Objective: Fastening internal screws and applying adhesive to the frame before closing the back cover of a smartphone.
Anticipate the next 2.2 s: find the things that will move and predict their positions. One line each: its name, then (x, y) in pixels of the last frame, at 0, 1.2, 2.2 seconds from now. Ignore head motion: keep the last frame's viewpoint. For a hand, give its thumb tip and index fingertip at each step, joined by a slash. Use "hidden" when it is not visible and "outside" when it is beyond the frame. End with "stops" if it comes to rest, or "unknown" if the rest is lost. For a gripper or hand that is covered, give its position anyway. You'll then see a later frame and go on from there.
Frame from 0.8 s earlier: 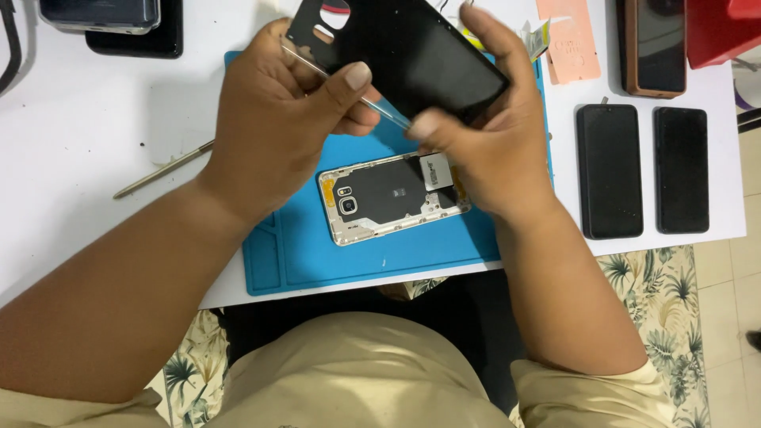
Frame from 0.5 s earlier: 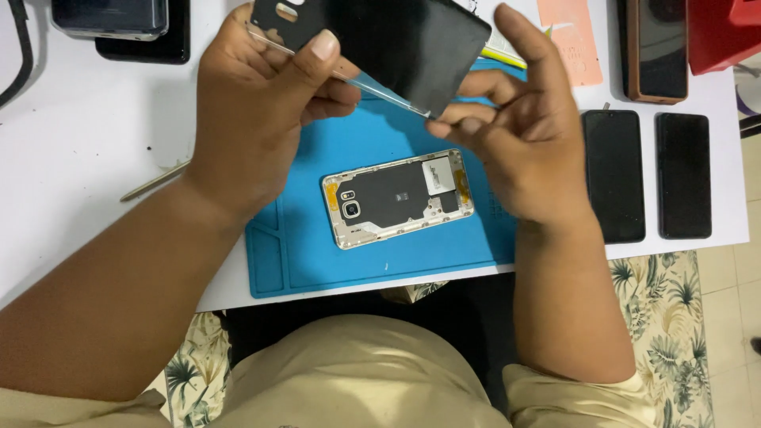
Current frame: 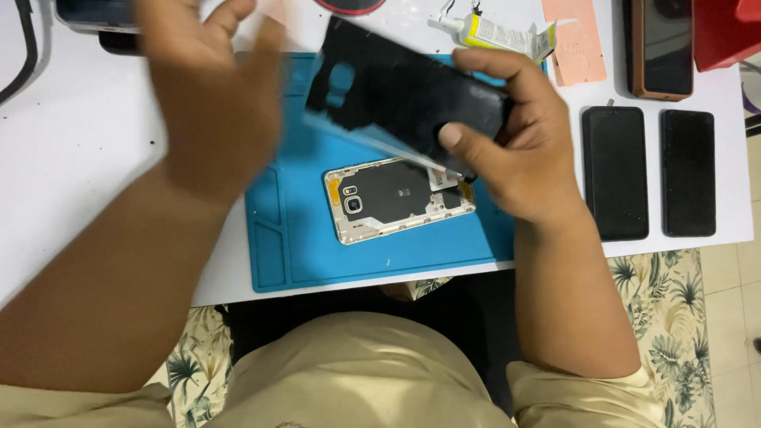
smartphone back cover: (407, 97) (432, 95) (400, 194)
left hand: (329, 40)/(262, 14) (366, 78)/(348, 81) (346, 219)/(360, 151)
right hand: (445, 130)/(464, 62) (538, 122)/(491, 96) (435, 229)/(407, 175)

